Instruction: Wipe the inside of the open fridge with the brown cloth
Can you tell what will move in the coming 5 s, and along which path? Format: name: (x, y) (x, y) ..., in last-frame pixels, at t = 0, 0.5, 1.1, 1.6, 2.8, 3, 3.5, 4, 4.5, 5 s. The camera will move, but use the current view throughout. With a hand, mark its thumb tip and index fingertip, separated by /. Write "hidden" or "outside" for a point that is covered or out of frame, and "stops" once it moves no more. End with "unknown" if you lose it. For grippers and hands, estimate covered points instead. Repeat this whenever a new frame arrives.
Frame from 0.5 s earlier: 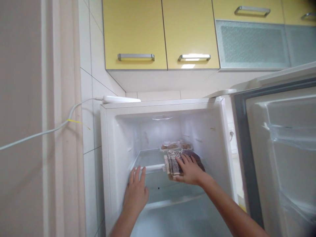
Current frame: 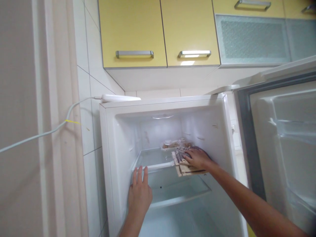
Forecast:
brown cloth: (190, 161) (190, 162) (190, 161) (191, 161) (179, 160) (164, 162) (165, 164) (165, 162) (191, 154) (173, 156)
right hand: (183, 157)/(183, 155) (186, 159)/(184, 154) (186, 163)/(181, 156) (185, 159)/(182, 155) (166, 167)/(165, 158) (153, 173)/(153, 160) (161, 173)/(154, 163) (156, 174)/(152, 164) (186, 160)/(184, 158) (165, 163)/(164, 159)

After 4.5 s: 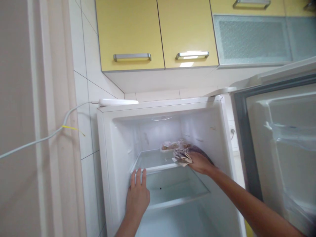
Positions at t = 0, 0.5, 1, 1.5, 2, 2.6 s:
brown cloth: (190, 156) (172, 158) (160, 161) (194, 157) (192, 156) (157, 163)
right hand: (185, 162)/(183, 160) (164, 165)/(163, 161) (154, 169)/(152, 166) (188, 163)/(185, 156) (183, 159)/(183, 157) (148, 170)/(148, 163)

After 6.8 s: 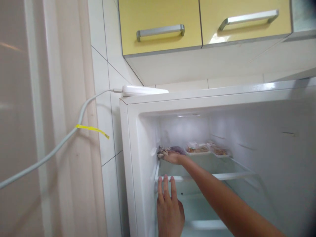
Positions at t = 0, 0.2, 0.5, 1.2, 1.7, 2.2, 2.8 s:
brown cloth: hidden hidden (188, 167) (212, 166) (171, 159) (172, 150) (174, 164)

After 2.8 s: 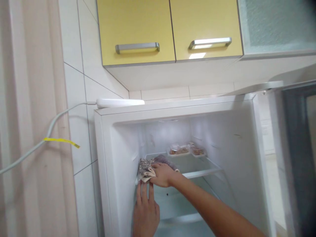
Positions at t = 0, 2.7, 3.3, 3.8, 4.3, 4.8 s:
brown cloth: (155, 168) (131, 163) (137, 147) (143, 141) (138, 147) (127, 152)
right hand: (149, 179)/(149, 172) (142, 157)/(142, 146) (191, 175)/(186, 171) stops

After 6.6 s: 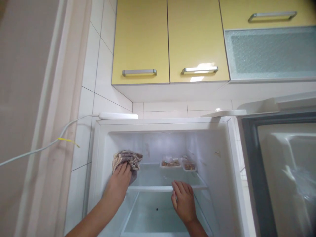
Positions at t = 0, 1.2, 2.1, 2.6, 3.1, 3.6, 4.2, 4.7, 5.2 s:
brown cloth: (127, 164) (138, 151) (144, 142) (148, 143) (159, 140) (179, 143) (150, 144) (150, 153) hidden
left hand: (124, 181)/(131, 171) (140, 160)/(143, 160) (145, 146)/(147, 141) (152, 144)/(149, 141) (161, 145)/(165, 140) (180, 147)/(185, 145) (152, 148)/(151, 142) (154, 153)/(153, 150) unknown

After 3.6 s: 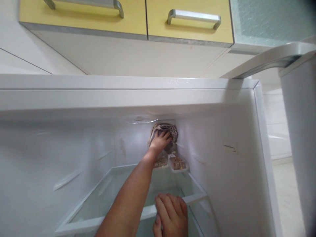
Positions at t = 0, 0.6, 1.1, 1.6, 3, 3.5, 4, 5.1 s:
brown cloth: (164, 136) (123, 142) (125, 154) hidden (122, 142) (137, 140) (176, 144) (202, 156)
left hand: (166, 141)/(171, 138) (126, 147)/(126, 138) (131, 153)/(129, 149) unknown

